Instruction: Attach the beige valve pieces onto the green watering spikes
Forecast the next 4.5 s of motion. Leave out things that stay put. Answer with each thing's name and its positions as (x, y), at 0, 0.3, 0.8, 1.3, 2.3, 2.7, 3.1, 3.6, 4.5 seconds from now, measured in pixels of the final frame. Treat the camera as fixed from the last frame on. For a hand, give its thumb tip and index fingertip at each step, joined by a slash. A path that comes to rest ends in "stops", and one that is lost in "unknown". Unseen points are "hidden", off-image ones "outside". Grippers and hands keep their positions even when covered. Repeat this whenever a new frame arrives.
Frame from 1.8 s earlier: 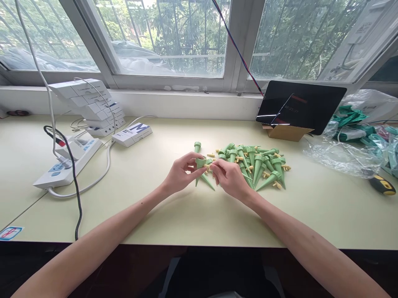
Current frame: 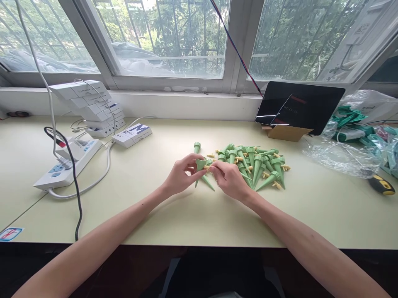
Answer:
right hand: (211, 167)/(213, 176) (211, 166)/(214, 176) (210, 167)/(211, 170) (211, 166)/(212, 175) (211, 167)/(210, 173) (211, 167)/(213, 176) (209, 167)/(209, 168) (210, 168)/(211, 172) (212, 165)/(213, 175)

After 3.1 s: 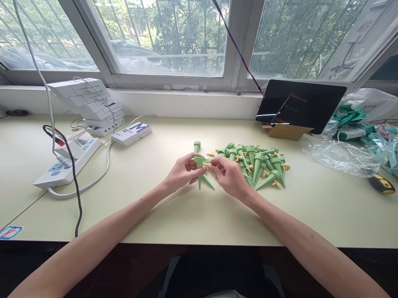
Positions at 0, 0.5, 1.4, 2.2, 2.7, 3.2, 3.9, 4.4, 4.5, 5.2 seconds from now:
left hand: (209, 169)/(207, 163) (209, 171)/(207, 163) (208, 166)/(211, 163) (209, 169)/(209, 162) (209, 170)/(208, 162) (210, 171)/(210, 162) (210, 168)/(212, 164) (208, 165)/(209, 170) (208, 165)/(210, 167) (209, 170)/(211, 170)
right hand: (209, 166)/(209, 167) (210, 167)/(211, 171) (212, 164)/(213, 175) (212, 167)/(212, 172) (212, 166)/(215, 176) (211, 166)/(213, 175) (211, 165)/(214, 176) (210, 166)/(214, 178) (209, 167)/(215, 179) (209, 167)/(220, 179)

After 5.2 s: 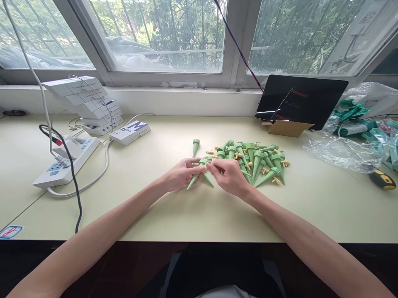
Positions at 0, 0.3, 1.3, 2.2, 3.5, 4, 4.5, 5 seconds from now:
green watering spike: (197, 174) (195, 174) (198, 170) (201, 166) (212, 178) (214, 181) stops
beige valve piece: (206, 167) (206, 168) (206, 167) (209, 159) (212, 169) (213, 170) hidden hidden
left hand: (207, 168)/(210, 168) (208, 168)/(209, 167) (207, 167)/(208, 161) (203, 160)/(207, 155) (209, 169)/(202, 175) (201, 159)/(198, 166) (191, 157)/(189, 164) (194, 156)/(189, 160)
right hand: (208, 165)/(219, 176) (208, 165)/(219, 177) (208, 164)/(217, 176) (214, 154)/(216, 169) (214, 160)/(213, 163) (214, 160)/(212, 164) (213, 162)/(211, 165) (211, 163)/(210, 166)

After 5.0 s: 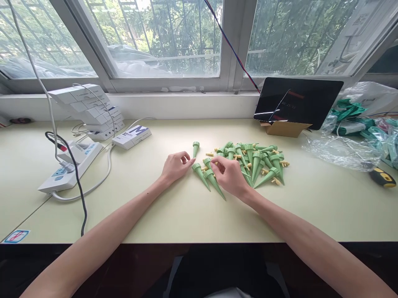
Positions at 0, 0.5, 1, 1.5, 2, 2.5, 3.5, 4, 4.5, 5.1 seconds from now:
green watering spike: (195, 150) (195, 150) (193, 152) (188, 152) (190, 152) (208, 152) (208, 164) (205, 166) (200, 167) (189, 168)
left hand: (195, 159)/(190, 163) (192, 160)/(189, 164) (189, 163)/(188, 167) (186, 165)/(184, 169) (190, 162)/(186, 166) (202, 170)/(199, 172) (204, 164)/(203, 163) (204, 163)/(204, 159) (206, 170)/(206, 162) (201, 172)/(199, 166)
right hand: (211, 164)/(210, 168) (211, 165)/(210, 169) (211, 166)/(210, 170) (211, 166)/(211, 170) (211, 165)/(210, 170) (209, 162)/(209, 155) (207, 164)/(212, 151) (203, 169)/(206, 151) (203, 180)/(201, 152) (207, 169)/(204, 161)

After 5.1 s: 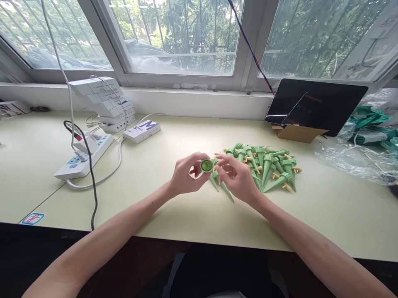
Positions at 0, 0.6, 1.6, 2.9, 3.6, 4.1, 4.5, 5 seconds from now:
green watering spike: (206, 166) (205, 167) (200, 157) (198, 156) (205, 163) stops
left hand: (210, 171)/(210, 164) (206, 168)/(209, 164) (205, 160)/(206, 153) (202, 147)/(204, 146) (207, 154)/(211, 151) stops
right hand: (217, 168)/(214, 160) (220, 171)/(213, 171) (221, 152)/(217, 153) (224, 154)/(217, 155) (220, 159)/(214, 159) stops

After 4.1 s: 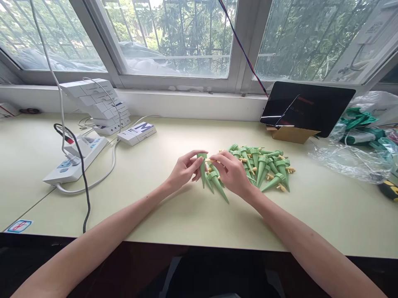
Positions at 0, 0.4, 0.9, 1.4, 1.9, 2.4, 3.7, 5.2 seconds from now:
right hand: (215, 162)/(208, 162) (214, 162)/(209, 163) (213, 162)/(209, 163) (212, 163)/(210, 161) (213, 163)/(211, 164) (213, 163)/(213, 168) stops

